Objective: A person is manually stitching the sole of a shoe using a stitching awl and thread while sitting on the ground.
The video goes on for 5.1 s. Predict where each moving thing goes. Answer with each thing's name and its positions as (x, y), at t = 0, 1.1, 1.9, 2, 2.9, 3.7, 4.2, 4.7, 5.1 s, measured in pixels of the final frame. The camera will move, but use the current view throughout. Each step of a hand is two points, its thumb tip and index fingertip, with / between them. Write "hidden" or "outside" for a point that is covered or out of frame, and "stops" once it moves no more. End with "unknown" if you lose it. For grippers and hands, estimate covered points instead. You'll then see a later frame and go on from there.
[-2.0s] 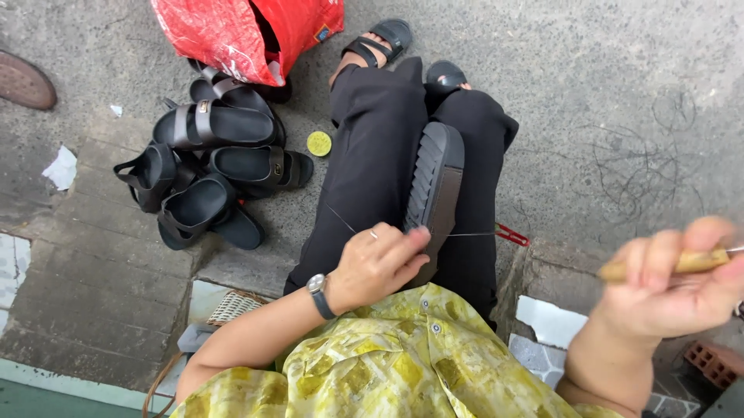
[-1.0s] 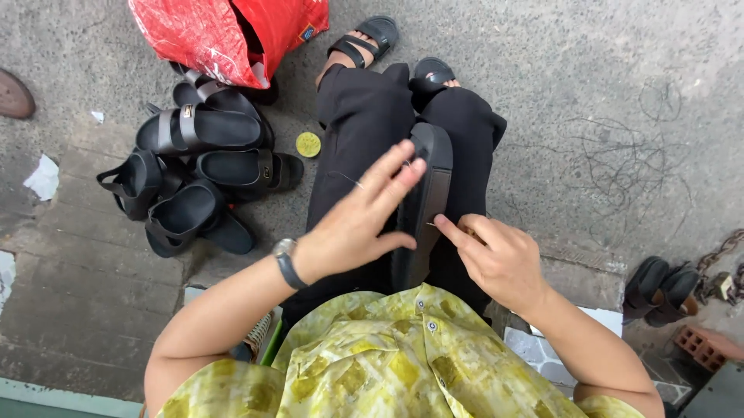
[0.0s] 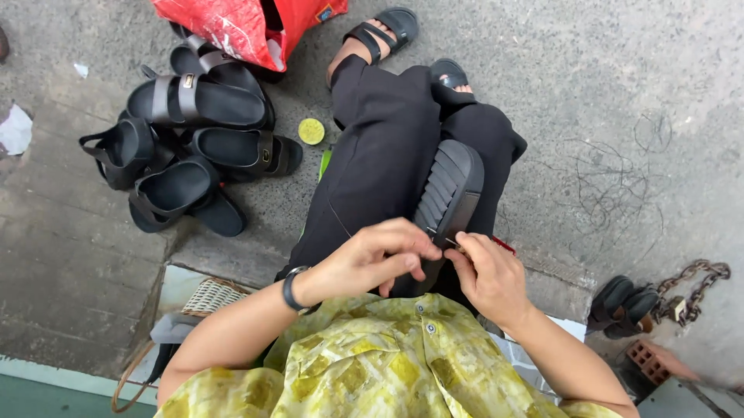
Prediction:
stitching awl with wooden handle: (463, 248) (482, 252) (511, 251) (491, 268) (483, 242) (462, 235) (482, 250) (458, 235) (457, 238)
thin black stitching thread: (342, 223) (356, 222) hidden hidden (357, 184) (357, 184) (357, 184) (357, 184) (339, 205)
left hand: (418, 258)/(433, 254) (450, 259)/(443, 261) (427, 254)/(412, 239) (430, 243)/(434, 249) (432, 253)/(457, 177) (438, 252)/(455, 177) (431, 252)/(443, 187) (428, 252)/(435, 192) (419, 240)/(423, 228)
right hand: (450, 252)/(458, 231) (478, 253)/(471, 245) (486, 259)/(508, 252) (464, 271)/(470, 235) (488, 239)/(460, 229) (460, 241)/(455, 225) (487, 258)/(455, 233) (453, 245)/(447, 227) (451, 247)/(452, 228)

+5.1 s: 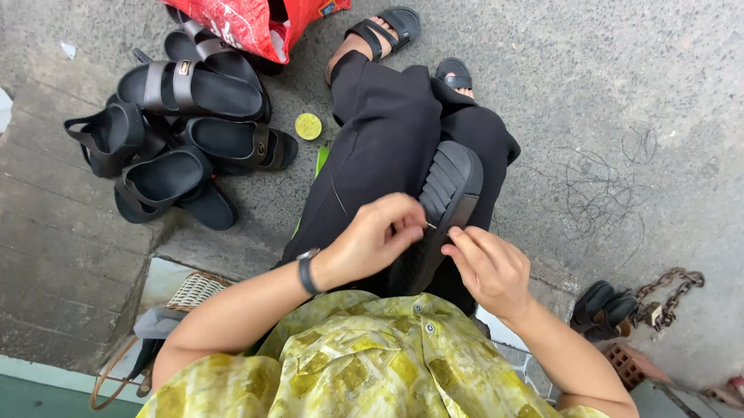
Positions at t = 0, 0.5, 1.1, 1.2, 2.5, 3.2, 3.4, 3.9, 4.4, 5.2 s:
black sandal with ridged sole and brown strap: (439, 214) (454, 211) (451, 213) (463, 213) (443, 215) (451, 204) (455, 206) (451, 210) stops
stitching awl with wooden handle: (458, 238) (496, 258) (495, 263) (492, 277) (465, 231) (545, 255) (503, 246) (535, 244) (487, 253) (495, 235)
thin black stitching thread: (339, 200) (364, 211) (348, 211) (349, 209) (367, 177) (364, 199) (369, 198) (361, 191) (371, 180) (388, 163)
left hand: (421, 239)/(426, 226) (452, 245)/(451, 248) (440, 256)/(417, 242) (450, 240)/(445, 250) (439, 242)/(448, 179) (450, 231)/(472, 213) (459, 237)/(455, 241) (441, 239)/(431, 215) (460, 88)/(467, 138) (444, 237)/(472, 165)
right hand: (451, 247)/(455, 227) (488, 268)/(470, 254) (467, 272)/(484, 222) (474, 267)/(468, 256) (456, 238)/(457, 219) (520, 257)/(493, 233) (489, 259)/(476, 244) (524, 258)/(531, 204) (468, 238)/(460, 230) (491, 239)/(468, 212)

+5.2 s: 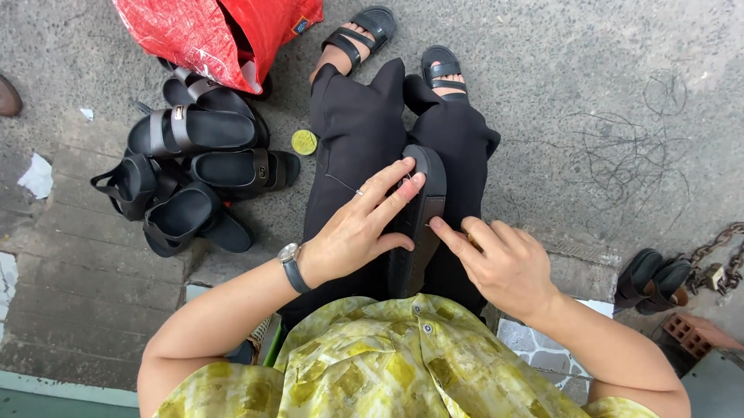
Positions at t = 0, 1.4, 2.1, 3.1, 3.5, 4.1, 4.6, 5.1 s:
stitching awl with wooden handle: (467, 237) (468, 239) (480, 266) (468, 229) (450, 223) (497, 228) (493, 251) (469, 252)
thin black stitching thread: (344, 185) (340, 215) hidden (344, 164) (341, 182) (337, 208) (343, 214) (344, 218)
left hand: (416, 245)/(422, 175) (423, 250)/(416, 258) (400, 199)/(423, 222) (424, 243)/(430, 171) (419, 238)/(396, 202) (430, 228)/(427, 207) (425, 238)/(412, 257) (422, 243)/(411, 252)
right hand: (466, 240)/(435, 218) (466, 250)/(449, 237) (458, 254)/(450, 249) (471, 235)/(441, 213) (443, 230)/(438, 212) (489, 233)/(458, 215) (470, 248)/(456, 246) (477, 244)/(463, 240)

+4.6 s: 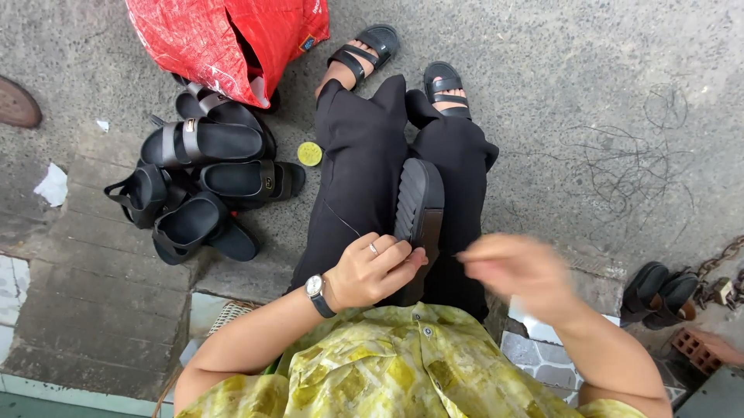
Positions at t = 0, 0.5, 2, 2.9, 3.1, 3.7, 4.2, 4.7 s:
stitching awl with wooden handle: (488, 260) (465, 260) (468, 233) (457, 226) (464, 230) (446, 227) (476, 238) (469, 245)
thin black stitching thread: (344, 222) (345, 226) (347, 187) (324, 226) (325, 224) (325, 224) (346, 218) (346, 222)
left hand: (422, 246)/(409, 264) (420, 251)/(409, 260) (420, 238)/(424, 178) (410, 243)/(399, 213) (415, 241)/(403, 208) (409, 238)/(400, 213) (425, 235)/(418, 247) (422, 238)/(410, 254)
right hand: (466, 256)/(452, 255) (473, 253)/(459, 249) (466, 237)/(439, 215) (452, 233)/(433, 213) (454, 231)/(432, 213) (439, 236)/(432, 217) (467, 253)/(452, 243) (469, 252)/(455, 236)

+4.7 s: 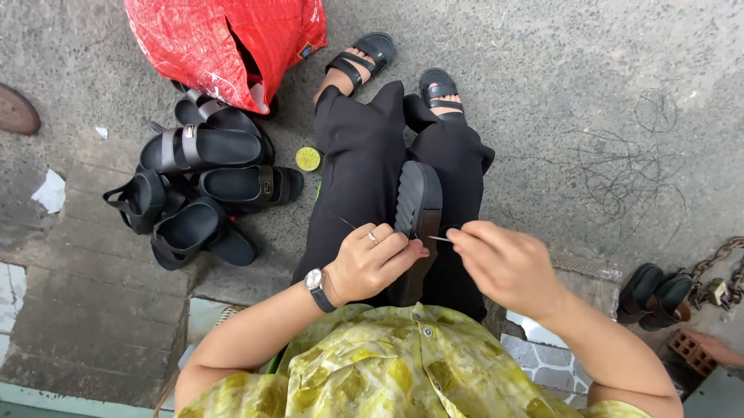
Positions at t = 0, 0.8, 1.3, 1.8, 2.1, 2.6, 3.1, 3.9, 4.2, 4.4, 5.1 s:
stitching awl with wooden handle: (467, 244) (478, 260) (470, 223) (470, 226) (450, 216) (445, 217) (478, 228) (581, 238) (468, 243) (485, 265) (476, 217)
thin black stitching thread: (346, 223) (373, 205) (390, 194) (346, 178) (346, 178) (322, 211) (349, 210) (351, 208) (353, 196) (354, 189) (358, 166)
left hand: (422, 237)/(410, 253) (401, 204)/(420, 224) (361, 166)/(386, 125) (420, 237)/(423, 181) (425, 236)/(425, 176) (403, 221)/(407, 208) (426, 227)/(428, 232) (427, 236)/(419, 243) (416, 240)/(400, 237) (407, 186)/(425, 214) (418, 229)/(417, 188)
right hand: (467, 251)/(454, 236) (456, 246)/(446, 243) (470, 221)/(437, 213) (465, 229)/(437, 208) (447, 220)/(432, 204) (443, 227)/(435, 206) (470, 241)/(451, 229) (525, 236)/(519, 214) (450, 251)/(444, 212) (458, 250)/(449, 242) (471, 222)/(441, 203)

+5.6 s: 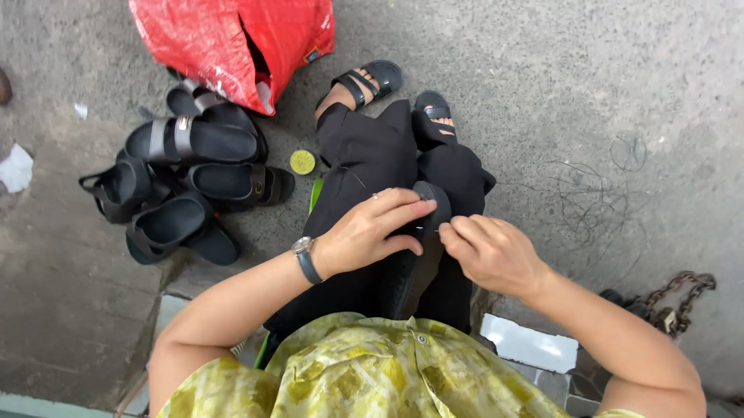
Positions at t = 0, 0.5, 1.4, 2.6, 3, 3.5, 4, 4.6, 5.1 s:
black sandal with ridged sole and brown strap: (415, 248) (414, 250) (413, 238) (430, 242) (431, 243) (432, 246) (430, 250) stops
stitching awl with wooden handle: (451, 233) (462, 238) (452, 239) (488, 259) (510, 269) (541, 263) (475, 272) (474, 232) (480, 251)
thin black stitching thread: (359, 181) (345, 207) (330, 229) (359, 220) (359, 220) (358, 218) hidden hidden (359, 190)
left hand: (424, 248)/(425, 204) (426, 249)/(423, 207) (408, 267)/(415, 266) (440, 245)/(441, 251) (436, 249)/(420, 268) (435, 255)/(428, 241) (428, 223)/(439, 239) (364, 98)/(355, 103) (428, 254)/(435, 208)
right hand: (453, 238)/(440, 230) (463, 247)/(443, 223) (449, 245)/(443, 224) (484, 272)/(460, 257) (517, 272)/(505, 258) (526, 262)/(531, 215) (475, 247)/(454, 225) (465, 240)/(454, 211) (476, 257)/(448, 234)

